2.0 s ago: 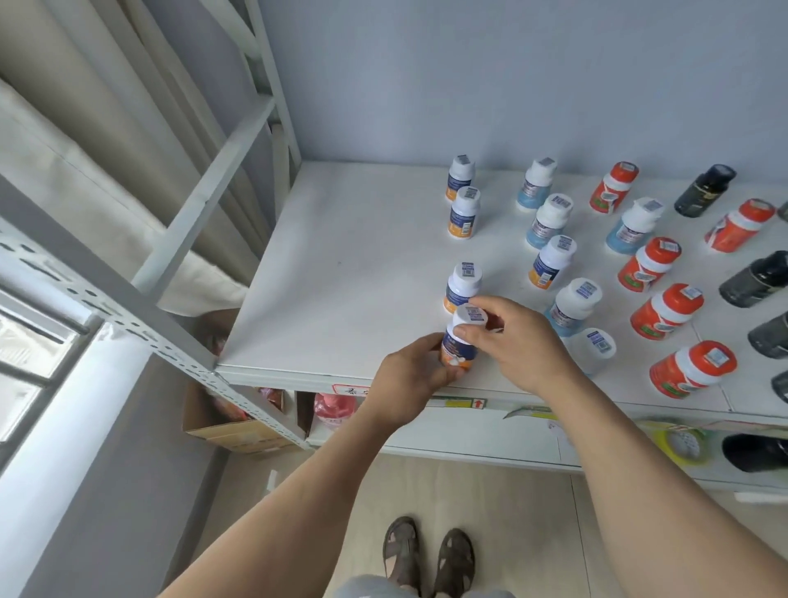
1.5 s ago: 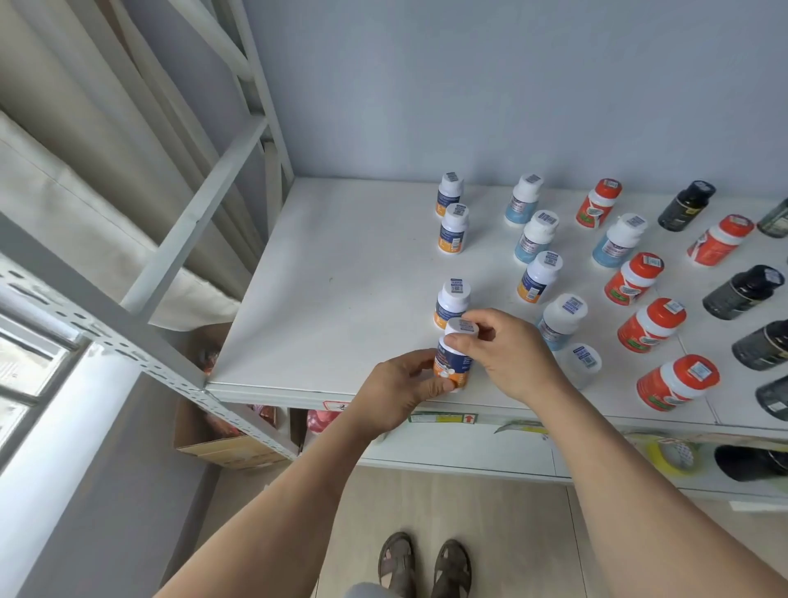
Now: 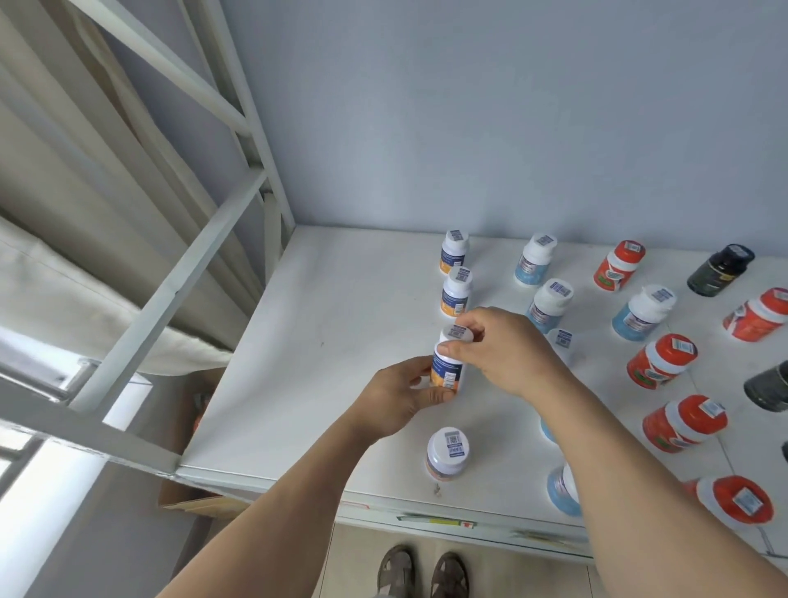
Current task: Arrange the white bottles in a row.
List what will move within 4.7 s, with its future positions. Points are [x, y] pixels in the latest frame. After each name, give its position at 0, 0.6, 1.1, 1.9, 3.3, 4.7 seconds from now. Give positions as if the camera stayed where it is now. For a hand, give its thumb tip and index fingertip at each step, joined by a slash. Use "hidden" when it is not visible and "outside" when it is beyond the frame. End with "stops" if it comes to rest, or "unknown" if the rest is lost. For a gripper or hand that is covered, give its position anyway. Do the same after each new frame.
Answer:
white bottle with navy and orange label: [449, 360] [453, 382] [450, 388] stops
white bottle with navy and orange label: [456, 291] [456, 291] [456, 291] [456, 273] [454, 298] [454, 298]
left hand: [454, 392]/[451, 367] [436, 399]/[434, 361] [427, 352]/[423, 322] [456, 299]/[454, 282] [430, 272]/[423, 254] [438, 264]/[433, 257]
right hand: [440, 342]/[458, 341] [444, 378]/[455, 364] [449, 329]/[464, 305] [448, 266]/[454, 255] [450, 238]/[469, 213] [445, 254]/[457, 242]

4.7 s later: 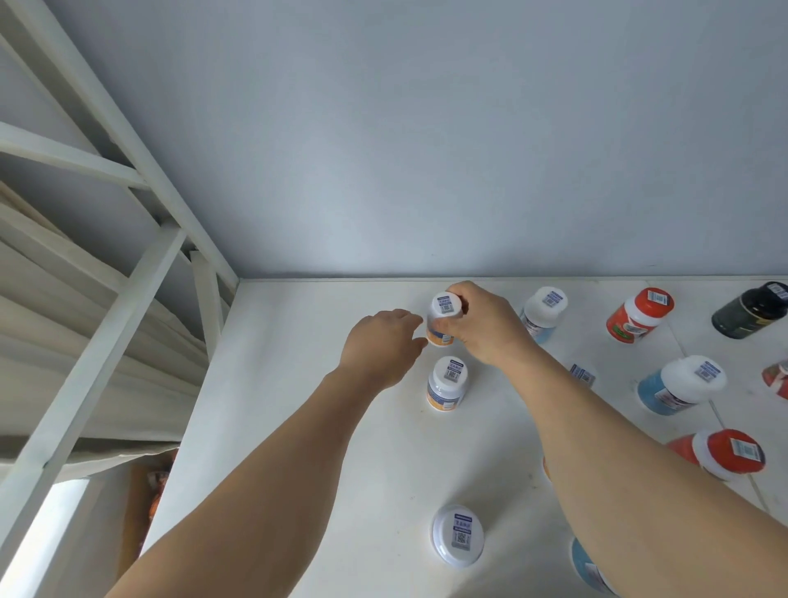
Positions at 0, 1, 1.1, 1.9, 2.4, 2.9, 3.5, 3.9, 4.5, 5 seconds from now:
left hand: [422, 332]/[415, 318] [492, 444]/[469, 422] [518, 527]/[491, 500] outside outside outside outside outside outside outside
right hand: [430, 322]/[444, 302] [539, 429]/[537, 417] [577, 503]/[569, 480] outside outside outside outside outside outside outside

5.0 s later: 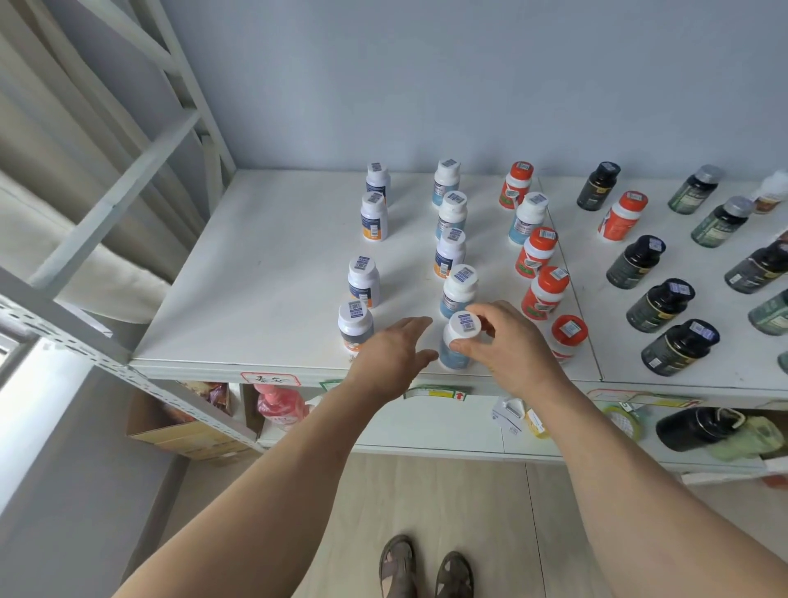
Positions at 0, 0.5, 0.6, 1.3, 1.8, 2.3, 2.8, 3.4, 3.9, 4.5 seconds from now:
white bottle with navy and orange label: [449, 250] [449, 250] [449, 250] [449, 250] [449, 250] [449, 250] [452, 242] [451, 216] [440, 229] [388, 240]
left hand: [434, 348]/[427, 313] [435, 308]/[423, 281] [438, 305]/[424, 278] [464, 296]/[462, 282] [443, 291]/[435, 262] [433, 267]/[430, 238] [433, 243]/[424, 216] [453, 232]/[454, 222] [416, 224]/[415, 212] [353, 225]/[352, 224]
right hand: [453, 343]/[463, 314] [454, 291]/[459, 264] [451, 292]/[455, 271] [451, 245]/[460, 244] [448, 278]/[455, 267] [454, 244]/[466, 228] [447, 229]/[451, 221] [443, 189]/[454, 193] [436, 213]/[440, 203] [380, 230]/[384, 221]

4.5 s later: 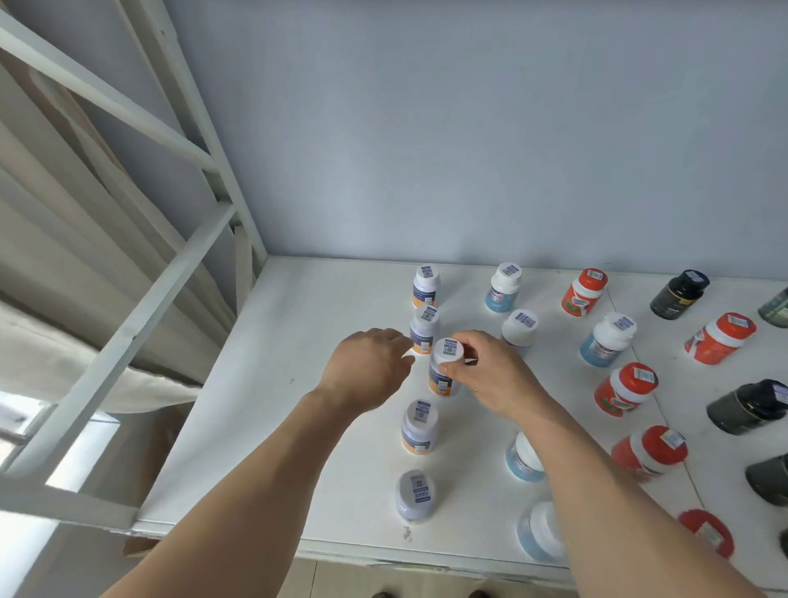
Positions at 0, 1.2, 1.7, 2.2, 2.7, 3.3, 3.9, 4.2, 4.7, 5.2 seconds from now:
white bottle with light blue label: [518, 330] [515, 336] [522, 319] [527, 313] [514, 338] stops
white bottle with light blue label: [504, 287] [504, 287] [504, 287] [504, 287] [504, 287] [504, 287] [513, 272] [522, 256] [517, 266] [507, 286]
left hand: [408, 355]/[404, 348] [493, 323]/[487, 304] [522, 345]/[503, 311] [531, 341]/[526, 321] [499, 329]/[497, 296] [489, 308]/[487, 280] [505, 301]/[488, 272] [523, 283]/[520, 269] [503, 291]/[496, 272] [485, 294]/[479, 284]
right hand: [440, 363]/[444, 349] [509, 335]/[524, 305] [529, 304]/[526, 284] [526, 302]/[523, 282] [512, 332]/[516, 312] [522, 287]/[533, 262] [511, 261]/[511, 246] [517, 236]/[521, 235] [512, 255]/[516, 246] [500, 288]/[505, 271]

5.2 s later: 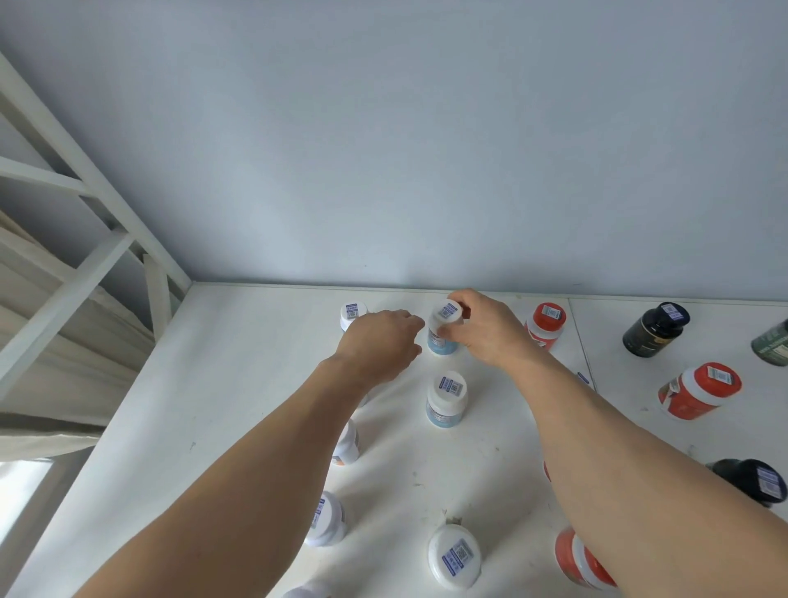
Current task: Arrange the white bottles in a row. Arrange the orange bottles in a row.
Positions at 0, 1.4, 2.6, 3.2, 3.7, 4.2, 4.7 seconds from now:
left hand: [418, 339]/[415, 322] outside outside outside outside outside outside
right hand: [435, 330]/[445, 307] outside outside outside outside outside outside

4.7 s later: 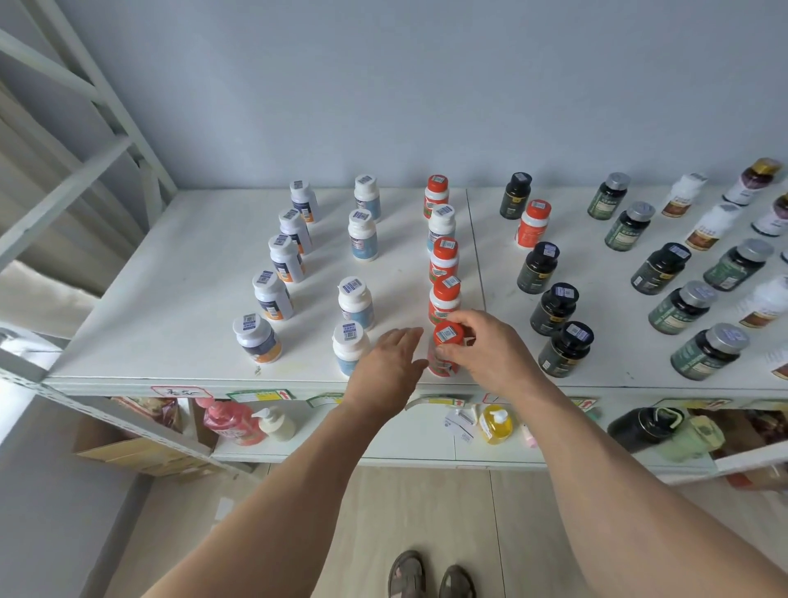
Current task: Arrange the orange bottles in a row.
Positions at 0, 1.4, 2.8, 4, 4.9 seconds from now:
orange bottle with orange cap: [443, 256] [443, 256] [443, 256] [447, 239] [443, 265]
left hand: [426, 357]/[419, 322] [443, 296]/[441, 286] [427, 270]/[420, 245] [449, 255]/[447, 248] [422, 263]/[423, 238]
right hand: [436, 347]/[446, 315] [434, 260]/[443, 245] [451, 246]/[461, 228] [438, 212]/[450, 209] [435, 260]/[442, 236]

